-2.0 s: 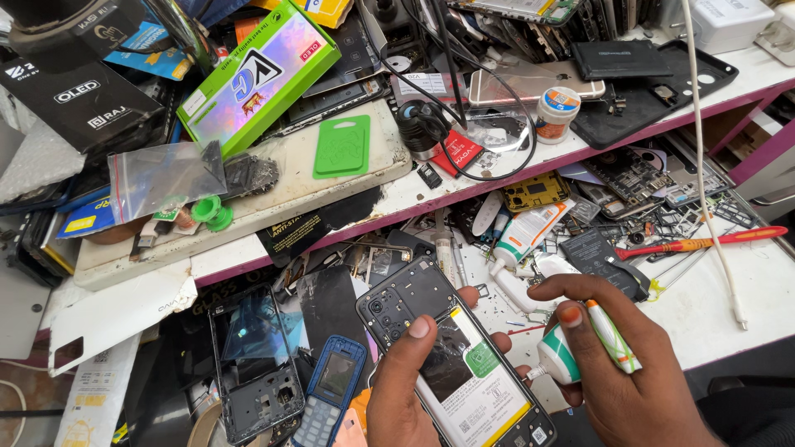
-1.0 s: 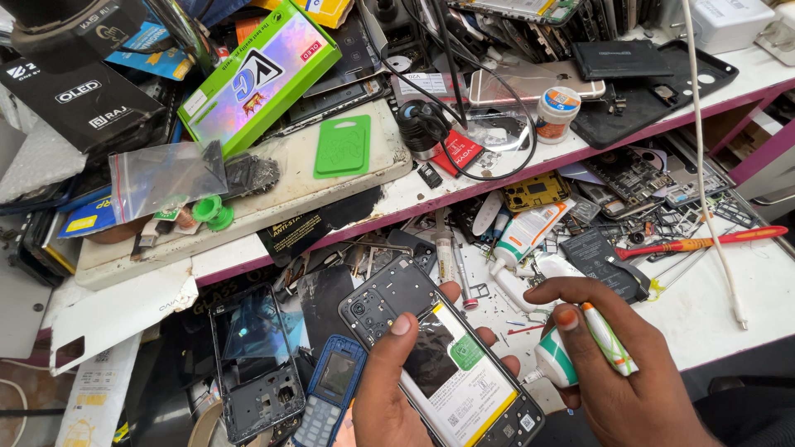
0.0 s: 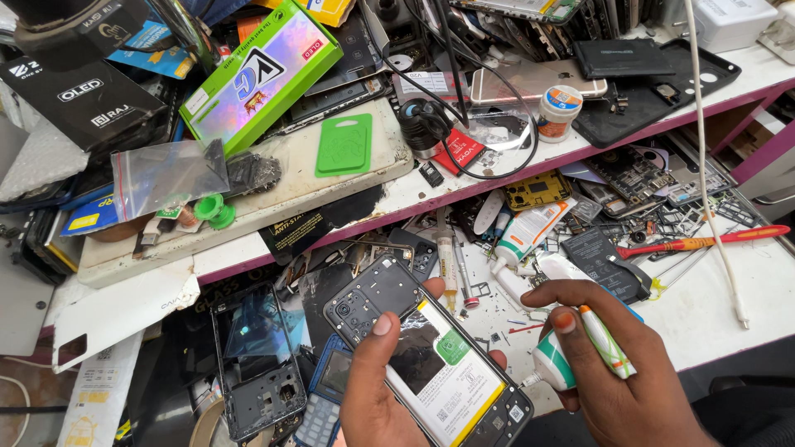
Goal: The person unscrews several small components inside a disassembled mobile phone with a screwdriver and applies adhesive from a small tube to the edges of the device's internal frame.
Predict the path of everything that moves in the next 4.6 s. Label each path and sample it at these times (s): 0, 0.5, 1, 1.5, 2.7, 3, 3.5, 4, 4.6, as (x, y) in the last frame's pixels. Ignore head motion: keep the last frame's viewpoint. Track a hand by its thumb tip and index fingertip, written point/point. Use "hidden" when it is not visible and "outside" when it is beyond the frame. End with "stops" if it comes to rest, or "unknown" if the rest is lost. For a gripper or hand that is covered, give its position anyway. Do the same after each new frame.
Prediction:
black smartphone with exposed battery: (429, 356) (421, 356) (414, 356) (410, 356) (401, 360) (401, 360) (398, 361) (394, 362) (391, 363)
white and green adhesive tube: (575, 353) (574, 353) (572, 353) (573, 353) (566, 360) (564, 366) (559, 374) (554, 385) (548, 392)
left hand: (378, 315)/(440, 284) (373, 316)/(428, 279) (365, 318)/(410, 286) (358, 320)/(406, 285) (353, 326)/(399, 290) (353, 326)/(397, 289) (350, 330)/(394, 291) (343, 331)/(389, 290) (322, 341)/(381, 293)
right hand: (560, 309)/(539, 308) (558, 309)/(539, 306) (559, 312)/(538, 303) (559, 313)/(540, 301) (556, 323)/(538, 309) (553, 326)/(536, 308) (546, 336)/(529, 315) (539, 345)/(523, 326) (543, 362)/(526, 338)

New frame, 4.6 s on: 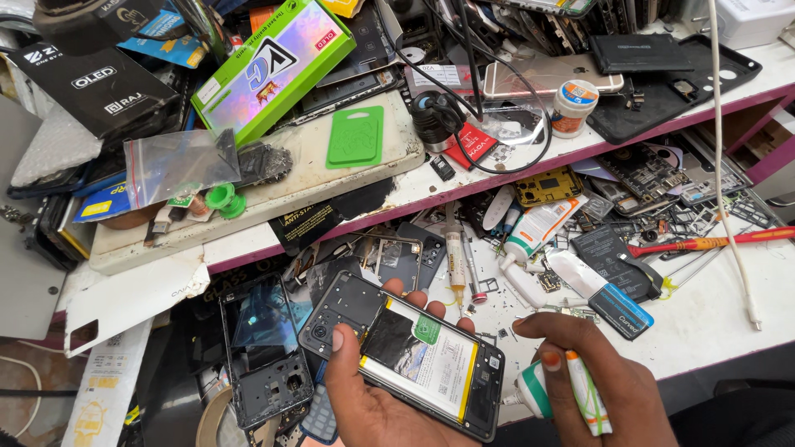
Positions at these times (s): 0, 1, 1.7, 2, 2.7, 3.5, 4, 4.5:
black smartphone with exposed battery: (401, 355) (396, 356) (394, 358) (392, 357) (447, 340) (580, 343) (585, 347) (586, 350)
white and green adhesive tube: (559, 390) (556, 396) (553, 403) (551, 406) (593, 347) (708, 266) (740, 261) (736, 260)
left hand: (334, 331)/(392, 285) (293, 371)/(382, 289) (285, 379)/(371, 293) (285, 386)/(369, 295) (345, 396)/(397, 285) (441, 328)/(560, 325) (445, 326)/(561, 310) (444, 326)/(560, 307)
right hand: (554, 360)/(537, 335) (546, 364)/(528, 337) (540, 362)/(526, 346) (536, 361)/(518, 344) (607, 306)/(547, 307) (754, 232)/(659, 234) (775, 221)/(715, 231) (771, 214)/(690, 237)

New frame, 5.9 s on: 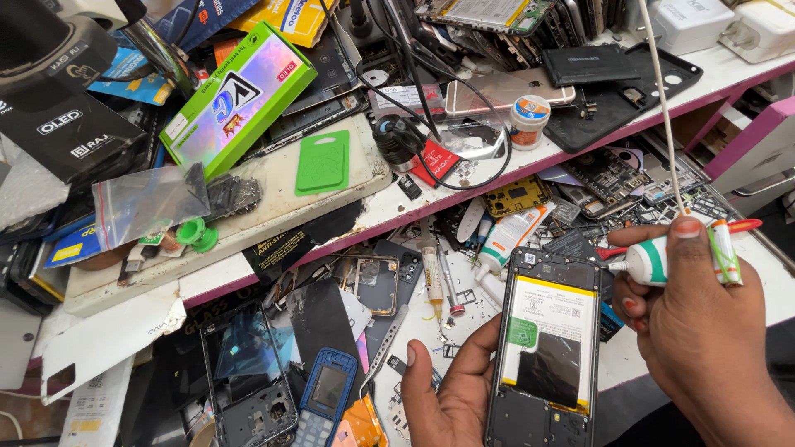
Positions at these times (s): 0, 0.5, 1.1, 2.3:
black smartphone with exposed battery: (545, 354) (539, 351) (532, 350) (517, 342)
white and green adhesive tube: (674, 260) (667, 261) (655, 267) (631, 281)
left hand: (410, 341)/(516, 313) (403, 336)/(510, 314) (395, 337)/(503, 311) (395, 337)/(501, 310)
right hand: (689, 211)/(618, 245) (679, 218)/(611, 246) (665, 224)/(603, 247) (637, 234)/(578, 254)

